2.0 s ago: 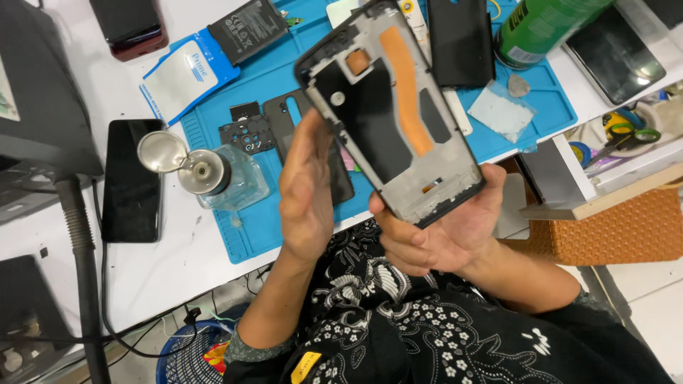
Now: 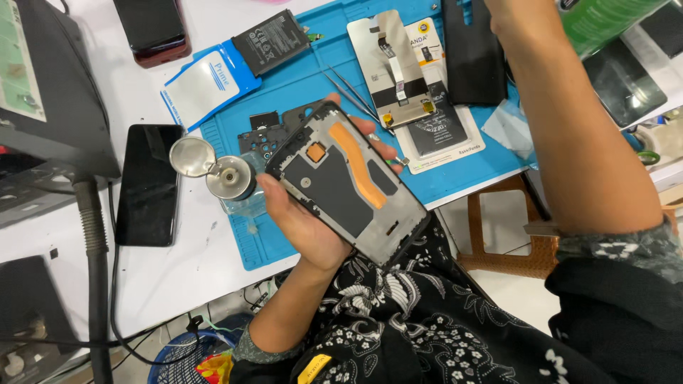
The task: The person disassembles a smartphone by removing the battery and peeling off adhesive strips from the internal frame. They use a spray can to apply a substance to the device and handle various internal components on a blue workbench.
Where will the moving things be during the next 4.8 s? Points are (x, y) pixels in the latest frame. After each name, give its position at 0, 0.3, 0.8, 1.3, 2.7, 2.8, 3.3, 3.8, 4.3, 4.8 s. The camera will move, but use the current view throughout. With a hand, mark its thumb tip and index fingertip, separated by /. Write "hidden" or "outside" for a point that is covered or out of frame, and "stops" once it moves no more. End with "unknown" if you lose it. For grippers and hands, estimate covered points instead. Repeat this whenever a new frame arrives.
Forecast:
smartphone mid-frame with copper strip: (347, 183) (356, 177) (366, 192) (363, 200) (360, 198) (359, 199) (357, 199) (355, 202) stops
red-handled precision screwdriver: hidden (520, 123) (457, 194) hidden hidden hidden hidden hidden hidden hidden
left hand: (264, 183)/(336, 105) (338, 182)/(281, 126) (358, 196)/(306, 165) (354, 200)/(300, 172) (353, 202)/(301, 173) (352, 202)/(300, 173) (351, 204)/(298, 173) stops
right hand: outside (526, 156)/(455, 111) (459, 208)/(439, 177) (449, 222)/(427, 186) (458, 216)/(421, 187) (457, 216)/(420, 185) (447, 214)/(412, 182) (444, 209)/(409, 182) (454, 211)/(412, 184) (424, 207)/(404, 182)

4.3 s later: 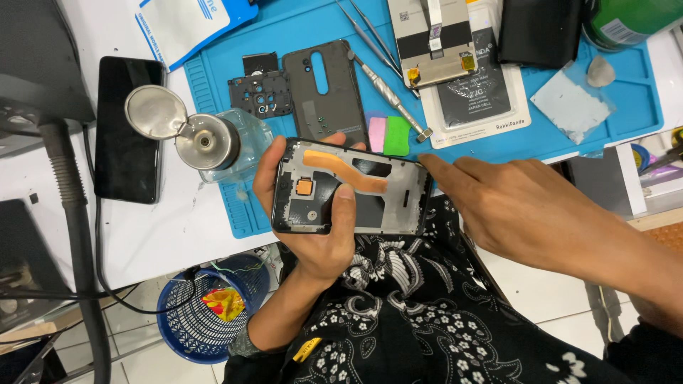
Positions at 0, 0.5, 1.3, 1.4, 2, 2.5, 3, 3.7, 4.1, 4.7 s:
smartphone mid-frame with copper strip: (351, 189) (347, 192) (344, 193) (342, 194) (341, 198) (339, 197) (337, 199) (328, 200) (327, 202) (321, 202)
left hand: (344, 195)/(283, 149) (342, 196)/(282, 150) (340, 200)/(284, 154) (340, 200)/(283, 156) stops
right hand: (472, 202)/(427, 164) (437, 194)/(417, 162) (436, 197)/(415, 166) (420, 191)/(408, 168) (434, 196)/(403, 164) (440, 199)/(395, 158) (406, 192)/(378, 162) (390, 191)/(343, 155) (413, 193)/(370, 160) (351, 180)/(336, 143)

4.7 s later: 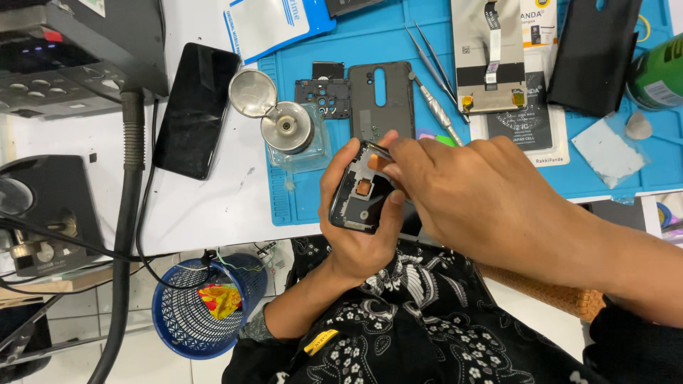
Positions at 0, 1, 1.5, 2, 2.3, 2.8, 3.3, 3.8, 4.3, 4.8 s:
smartphone mid-frame with copper strip: (382, 194) (444, 226) (417, 208) (400, 203) (429, 231) (411, 223) (409, 209) (404, 211) (406, 220) (396, 235)
red-handled precision screwdriver: hidden (510, 174) (513, 195) (634, 186) (531, 171) (487, 183) (436, 181) hidden hidden hidden
left hand: (397, 201)/(355, 151) (447, 226)/(422, 154) (414, 204)/(380, 133) (393, 195)/(350, 124) (434, 216)/(412, 126) (418, 210)/(409, 134) (420, 201)/(405, 134) (416, 204)/(403, 139) (412, 210)/(406, 150) (407, 218)/(421, 156)
right hand: (407, 181)/(399, 145) (443, 170)/(456, 190) (464, 198)/(437, 175) (549, 178)/(525, 171) (467, 192)/(462, 149) (484, 209)/(460, 148) (445, 209)/(424, 156) (438, 210)/(419, 153) (454, 212)/(417, 157) (495, 210)/(434, 166)

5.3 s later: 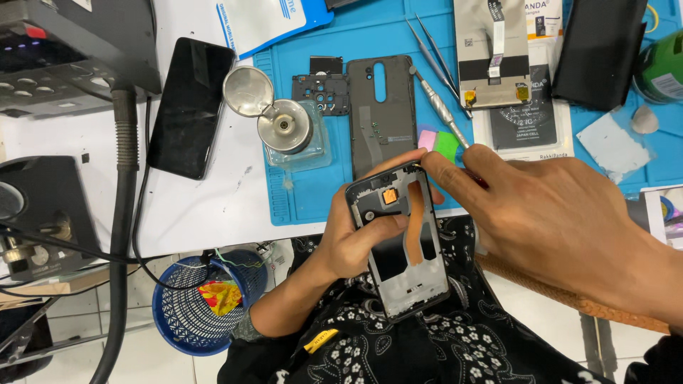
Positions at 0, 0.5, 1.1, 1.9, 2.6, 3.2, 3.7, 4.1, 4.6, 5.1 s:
smartphone mid-frame with copper strip: (398, 240) (396, 244) (395, 246) (395, 246) (390, 248) (396, 240) (403, 253) (403, 252) (405, 254) (406, 258)
left hand: (410, 220)/(424, 156) (407, 224)/(425, 158) (408, 227)/(423, 157) (406, 227)/(424, 160) (397, 228)/(424, 160) (402, 218)/(422, 147) (412, 229)/(449, 151) (420, 223)/(455, 167) (421, 223)/(454, 167) (419, 234)/(459, 173)
right hand: (497, 213)/(433, 161) (488, 233)/(435, 160) (495, 205)/(435, 157) (484, 194)/(433, 165) (484, 175)/(457, 159) (530, 242)/(525, 211) (522, 195)/(490, 156) (489, 203)/(428, 167) (492, 218)/(426, 167) (491, 234)/(423, 169)

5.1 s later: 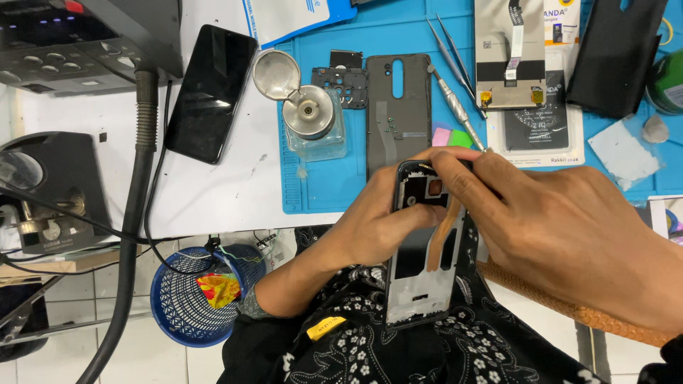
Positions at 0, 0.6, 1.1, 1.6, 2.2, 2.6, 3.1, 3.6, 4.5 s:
smartphone mid-frame with copper strip: (425, 243) (429, 246) (423, 251) (409, 260) (413, 281) (417, 278) (461, 234) (419, 185) (409, 196)
red-handled precision screwdriver: hidden hidden hidden hidden (498, 181) (562, 158) (667, 175) (577, 185) (487, 206)
left hand: (440, 220)/(481, 162) (444, 224)/(481, 168) (444, 233)/(436, 222) (438, 241)/(490, 200) (454, 269)/(475, 265) (467, 262)/(528, 253) (339, 228)/(407, 121) (369, 191)/(364, 107) (387, 213)/(348, 169)
right hand: (506, 228)/(444, 159) (500, 212)/(444, 169) (497, 195)/(451, 175) (516, 150)/(481, 141) (466, 186)/(455, 199) (493, 201)/(474, 169) (588, 175)/(560, 178) (528, 175)/(516, 157) (472, 211)/(463, 172)

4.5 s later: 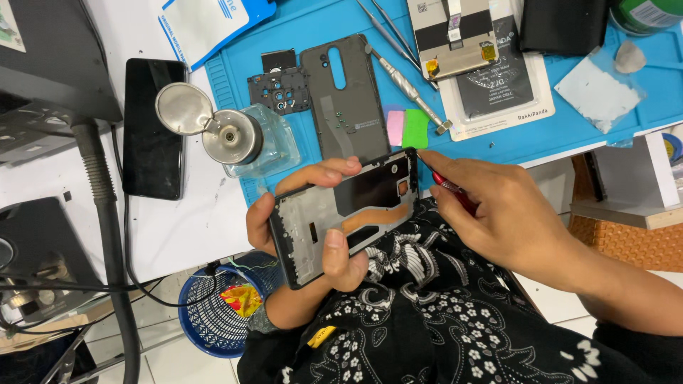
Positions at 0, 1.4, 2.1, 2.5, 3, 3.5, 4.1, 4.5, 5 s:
smartphone mid-frame with copper strip: (345, 213) (337, 202) (336, 201) (335, 202) (331, 204) (334, 209) (335, 208) (337, 207) (333, 217)
left hand: (329, 234)/(267, 205) (315, 215)/(264, 165) (315, 214)/(262, 166) (315, 216)/(262, 167) (316, 221)/(263, 170) (320, 226)/(266, 177) (323, 226)/(271, 174) (326, 226)/(274, 174) (329, 234)/(281, 182)
right hand: (438, 198)/(422, 158) (458, 174)/(418, 153) (459, 168)/(407, 150) (448, 170)/(401, 152) (430, 169)/(390, 156) (428, 178)/(386, 158) (426, 178)/(380, 159) (415, 181)/(369, 159) (395, 189)/(352, 166)

